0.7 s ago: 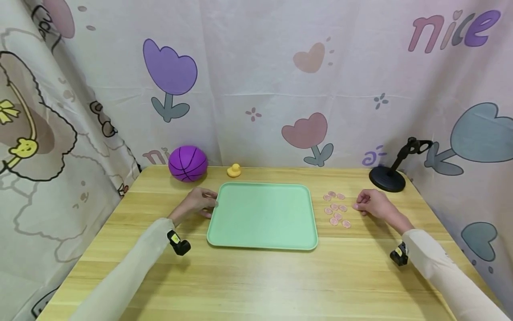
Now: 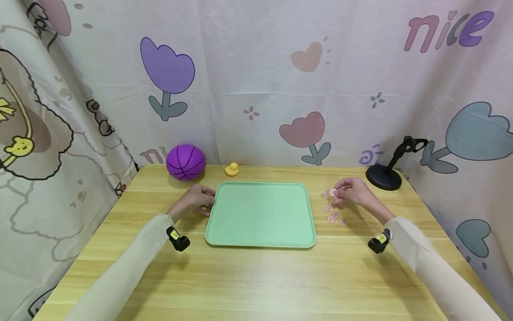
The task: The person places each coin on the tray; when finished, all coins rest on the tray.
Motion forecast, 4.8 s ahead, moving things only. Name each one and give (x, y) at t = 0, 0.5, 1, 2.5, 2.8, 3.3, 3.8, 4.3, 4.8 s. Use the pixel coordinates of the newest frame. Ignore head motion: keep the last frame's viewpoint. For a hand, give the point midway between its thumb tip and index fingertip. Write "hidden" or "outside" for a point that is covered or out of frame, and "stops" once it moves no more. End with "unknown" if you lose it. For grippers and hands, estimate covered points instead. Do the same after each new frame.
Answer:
pink coin: (333, 193) (292, 190) (267, 191) (258, 189) stops
pink coin: (338, 195) (338, 195) (338, 195) (338, 195) (338, 195) (338, 195) (338, 196) (317, 186) (272, 191)
right hand: (332, 193) (288, 190) (264, 191) (287, 183) (313, 180) (336, 194) (336, 195) (314, 189) (268, 193)

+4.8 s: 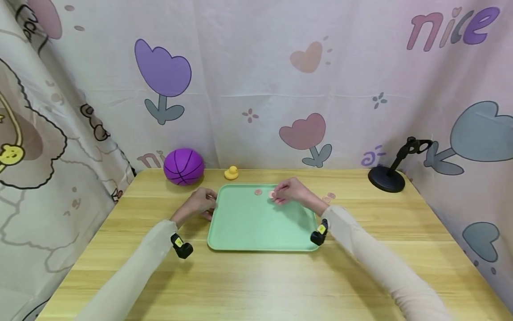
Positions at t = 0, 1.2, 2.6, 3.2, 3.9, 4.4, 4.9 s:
pink coin: (273, 194) (258, 200) stops
pink coin: (331, 195) (331, 195) (331, 195) (332, 195) (312, 190) (278, 205) (260, 212)
right hand: (269, 197) (254, 205) (333, 190) (328, 195) (309, 191) (273, 208) (256, 214)

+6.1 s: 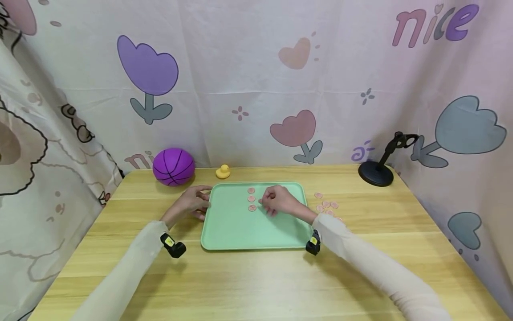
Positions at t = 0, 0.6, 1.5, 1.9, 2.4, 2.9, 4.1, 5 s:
pink coin: (318, 195) (318, 195) (319, 196) (319, 195) (301, 186) (273, 204) (253, 218) (254, 218)
right hand: (257, 204) (303, 189) (318, 194) (315, 197) (296, 189) (268, 206) (252, 221) (288, 198)

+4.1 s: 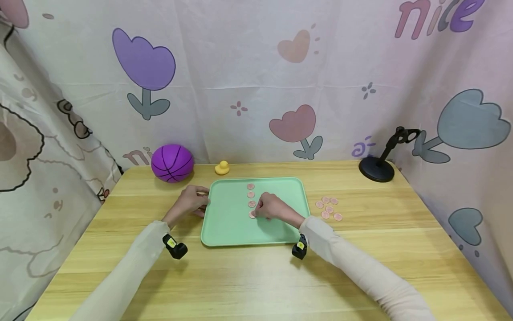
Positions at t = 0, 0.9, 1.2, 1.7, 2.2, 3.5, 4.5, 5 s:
pink coin: (333, 202) hidden hidden (333, 202) (330, 199) (262, 222) (254, 225) (255, 225)
right hand: (251, 217) (287, 194) (320, 190) (329, 201) (327, 199) (259, 225) (253, 227) (267, 219)

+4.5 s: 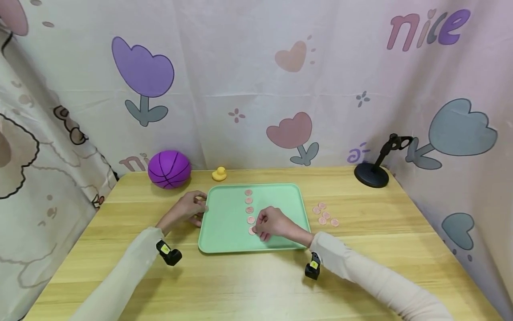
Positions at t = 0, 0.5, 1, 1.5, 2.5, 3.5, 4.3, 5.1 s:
pink coin: (322, 205) (322, 205) (322, 205) (322, 205) (323, 205) (285, 191) (260, 191) (257, 191)
right hand: (250, 232) (264, 224) (299, 199) (320, 193) (320, 205) (281, 193) (255, 192) (257, 193)

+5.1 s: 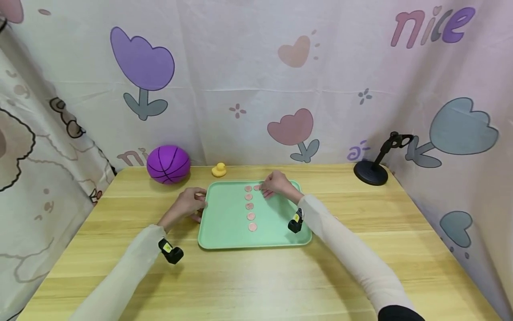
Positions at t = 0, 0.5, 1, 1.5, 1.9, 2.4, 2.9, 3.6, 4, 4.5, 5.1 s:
pink coin: (326, 212) (326, 212) (326, 212) (327, 212) (328, 205) (316, 193) (285, 194) (261, 194) stops
right hand: (257, 190) (285, 187) (317, 192) (322, 211) (323, 205) (312, 194) (282, 195) (257, 196) (255, 197) (255, 197) (259, 197)

